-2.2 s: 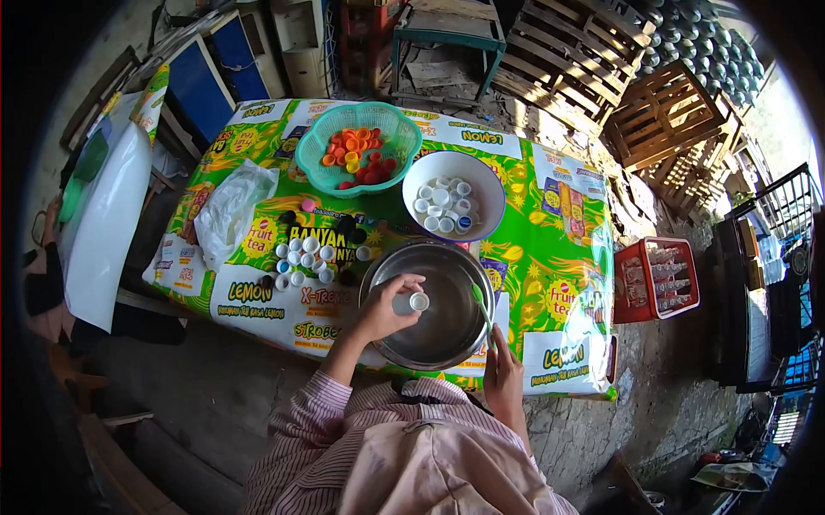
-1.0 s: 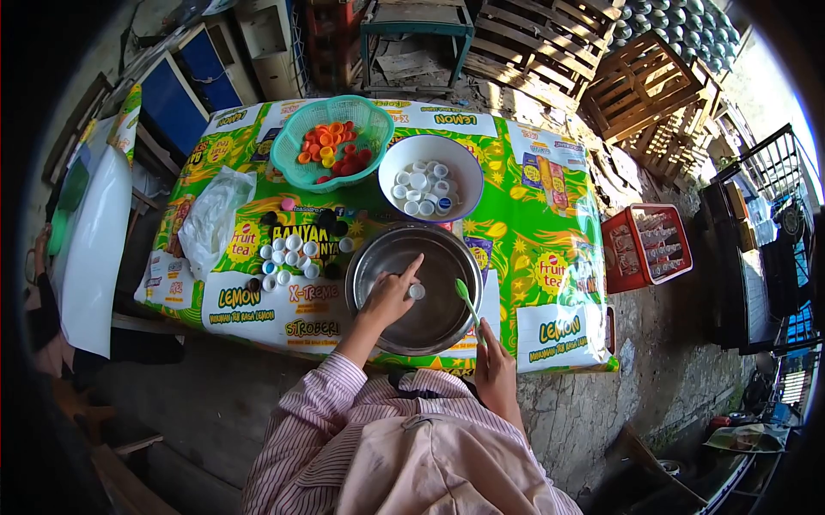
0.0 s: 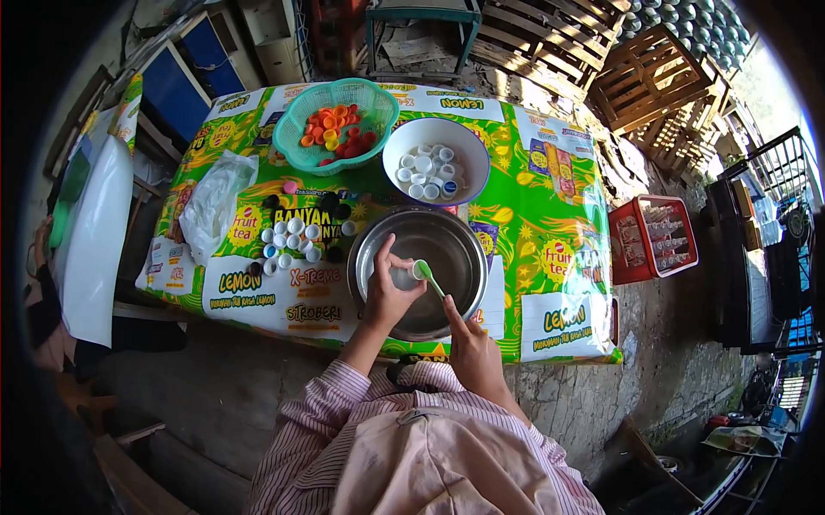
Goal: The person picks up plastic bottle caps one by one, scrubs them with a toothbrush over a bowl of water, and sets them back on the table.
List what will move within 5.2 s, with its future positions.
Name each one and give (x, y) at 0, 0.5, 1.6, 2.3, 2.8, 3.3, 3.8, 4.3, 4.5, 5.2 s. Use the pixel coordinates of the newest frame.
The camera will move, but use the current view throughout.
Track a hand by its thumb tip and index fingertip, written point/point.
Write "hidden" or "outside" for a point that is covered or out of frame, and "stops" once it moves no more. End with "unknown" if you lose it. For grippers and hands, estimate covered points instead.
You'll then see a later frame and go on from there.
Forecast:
green toothbrush: (440, 291) (439, 286) (427, 283) (428, 285) (428, 283) (432, 291) (446, 272) (450, 271) (441, 278) (446, 261)
white bottle cap: (420, 269) (419, 264) (413, 259) (412, 262) (412, 258) (412, 269) (428, 247) (430, 246) (422, 252) (427, 238)
left hand: (423, 280)/(391, 233) (418, 273)/(391, 230) (399, 242)/(424, 251) (407, 238)/(423, 265) (402, 230)/(420, 259) (423, 245)/(417, 279) (422, 222)/(437, 251) (418, 219)/(435, 247) (417, 218)/(429, 254) (415, 210)/(437, 239)
right hand: (456, 332)/(448, 300) (453, 327)/(451, 291) (446, 327)/(441, 292) (447, 328)/(444, 293) (443, 331)/(441, 296) (470, 335)/(453, 295) (453, 325)/(460, 286) (458, 330)/(463, 288) (462, 330)/(457, 289) (454, 313)/(459, 277)

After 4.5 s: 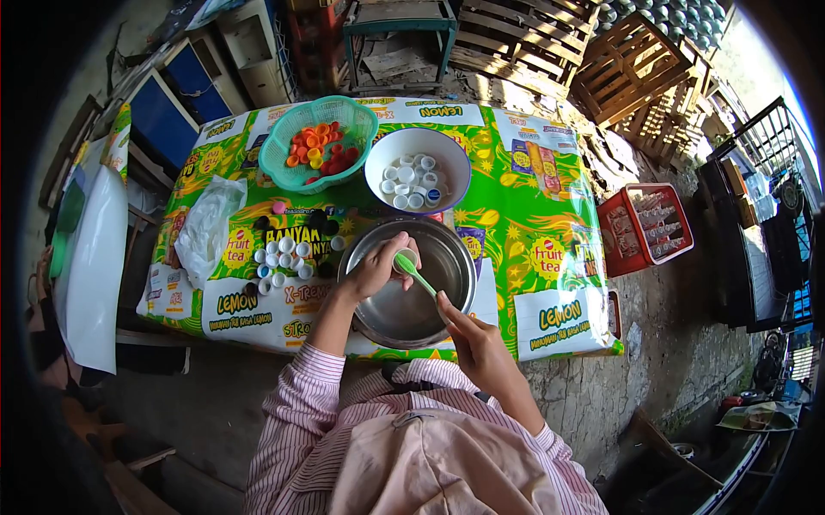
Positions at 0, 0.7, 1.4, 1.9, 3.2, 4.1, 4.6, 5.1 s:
green toothbrush: (424, 283) (428, 267) (413, 261) (415, 261) (421, 287) (443, 268) (451, 277) (437, 286)
white bottle cap: (405, 260) (409, 246) (398, 236) (395, 237) (394, 270) (412, 269) stops
left hand: (398, 227)/(412, 261) (395, 220)/(419, 246) (374, 216)/(403, 227) (384, 208)/(404, 240) (413, 248)/(397, 280) (418, 281)/(389, 223) (400, 272)/(410, 255) (417, 279)/(411, 257)
right hand: (450, 334)/(440, 293) (441, 317)/(442, 281) (433, 316)/(432, 273) (440, 312)/(432, 271) (475, 326)/(445, 288) (457, 310)/(453, 276) (460, 322)/(460, 289) (448, 331)/(451, 299)

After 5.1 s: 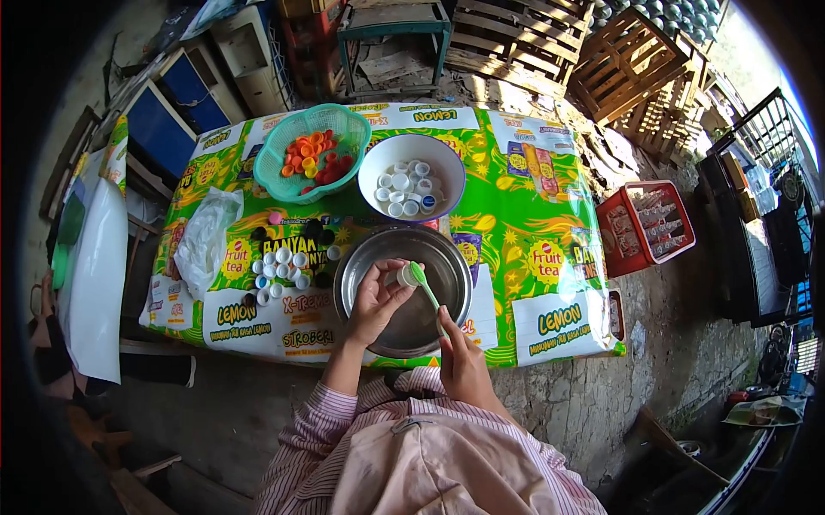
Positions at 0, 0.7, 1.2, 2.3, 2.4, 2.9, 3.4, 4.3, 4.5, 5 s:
green toothbrush: (431, 296) (448, 296) (444, 299) (467, 295) (471, 296) (476, 307) (441, 308) (429, 298) (426, 297) (419, 297)
white bottle cap: (409, 276) (391, 286) (401, 204) hidden hidden hidden hidden hidden hidden hidden
white bottle cap: (334, 252) (334, 252) (334, 252) (369, 263) (401, 281) (413, 288) (410, 289) (408, 282) (407, 280) (401, 275)
left hand: (410, 289)/(404, 267) (391, 298)/(392, 275) (421, 206)/(412, 190) (373, 274)/(366, 256) (401, 292)/(403, 274) (410, 298)/(415, 283) (415, 303)/(412, 282) (398, 285)/(410, 270) (392, 278)/(409, 272) (383, 259)/(407, 272)
right hand: (442, 341)/(444, 309) (466, 338)/(461, 305) (461, 338)/(454, 306) (480, 335)/(477, 306) (484, 337)/(482, 308) (486, 348)/(488, 317) (458, 343)/(453, 312) (447, 341)/(439, 308) (443, 337)/(439, 304) (440, 339)/(434, 304)

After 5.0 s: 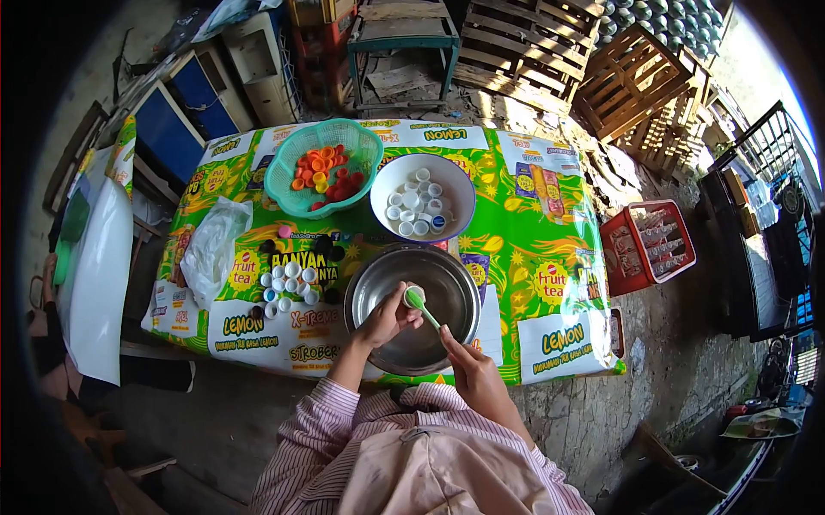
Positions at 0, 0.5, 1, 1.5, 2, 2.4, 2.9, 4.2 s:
green toothbrush: (431, 318) (437, 333) (444, 319) (456, 316) (438, 318) (447, 313) (447, 312) (465, 319)
white bottle cap: (414, 296) (413, 315) (422, 293) (424, 292) (425, 297) (427, 294) (416, 300) (409, 313)
left hand: (396, 280)/(419, 293) (426, 302)/(413, 321) (421, 282)/(425, 300) (413, 288)/(427, 285) (408, 294)/(428, 283) (411, 295)/(428, 281) (401, 287)/(424, 296) (412, 325)/(410, 306)
right hand: (450, 359)/(446, 326) (480, 366)/(453, 333) (468, 359)/(456, 325) (463, 360)/(463, 328) (451, 359)/(451, 327) (456, 358)/(455, 325) (471, 359)/(461, 322) (478, 362)/(479, 332)

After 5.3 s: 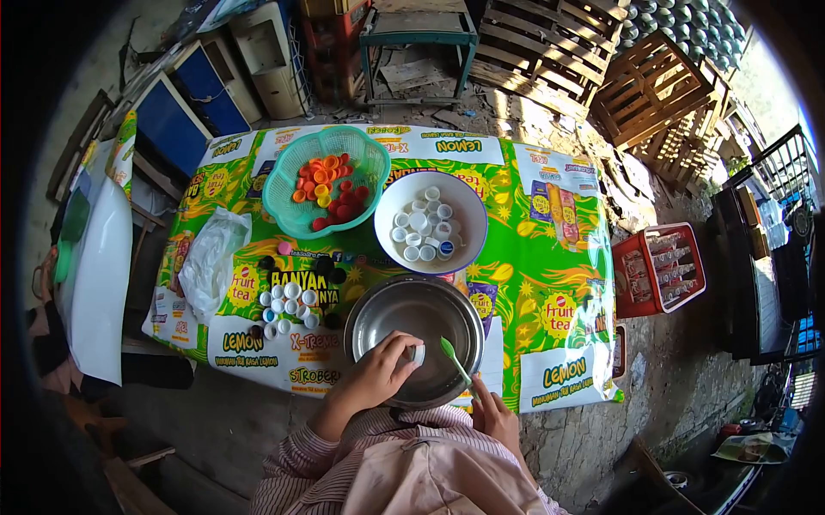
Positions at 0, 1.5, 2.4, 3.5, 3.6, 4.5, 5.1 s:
green toothbrush: (460, 368) (476, 367) (482, 379) (437, 368) stops
white bottle cap: (309, 297) (418, 341) (431, 344) (415, 351) (416, 350) (426, 345) (417, 344)
left hand: (416, 366)/(418, 345) (415, 352)/(404, 302) (430, 354)/(414, 300) (415, 361)/(385, 304) (415, 360)/(392, 304) (418, 358)/(408, 297) (405, 334)/(431, 334)
right hand: (472, 404)/(476, 375) (488, 402)/(489, 378) (491, 416)/(495, 393) (460, 404)/(449, 376) (457, 403)/(448, 375) (466, 412)/(460, 382) (465, 406)/(456, 378)

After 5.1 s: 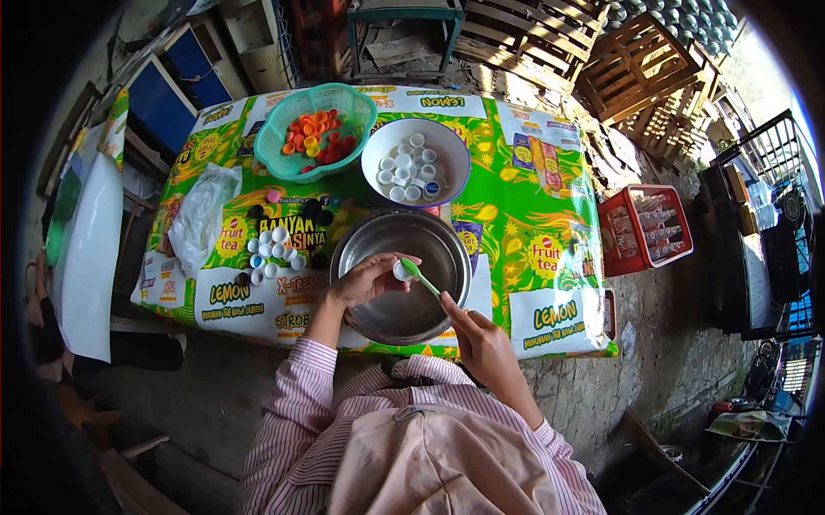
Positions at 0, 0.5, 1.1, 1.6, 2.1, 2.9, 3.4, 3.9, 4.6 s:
green toothbrush: (428, 285) (427, 277) (422, 275) (422, 278) (434, 274) (437, 270) (428, 276) (447, 267) (454, 289)
white bottle cap: (404, 269) (407, 260) (405, 254) (411, 250) (409, 255) (416, 248) (409, 250) (417, 257) (397, 284)
left hand: (391, 257)/(417, 259) (394, 243)/(412, 256) (388, 236)/(409, 249) (388, 238)/(410, 243) (395, 232)/(416, 248) (395, 229)/(417, 244) (392, 228)/(415, 243) (418, 248)/(417, 252) (398, 296)/(408, 273)
right hand: (454, 329)/(444, 292) (440, 324)/(439, 288) (434, 323)/(434, 287) (432, 330)/(434, 292) (449, 324)/(450, 286) (442, 324)/(445, 286) (443, 332)/(441, 292) (459, 322)/(461, 284) (467, 334)/(467, 300)

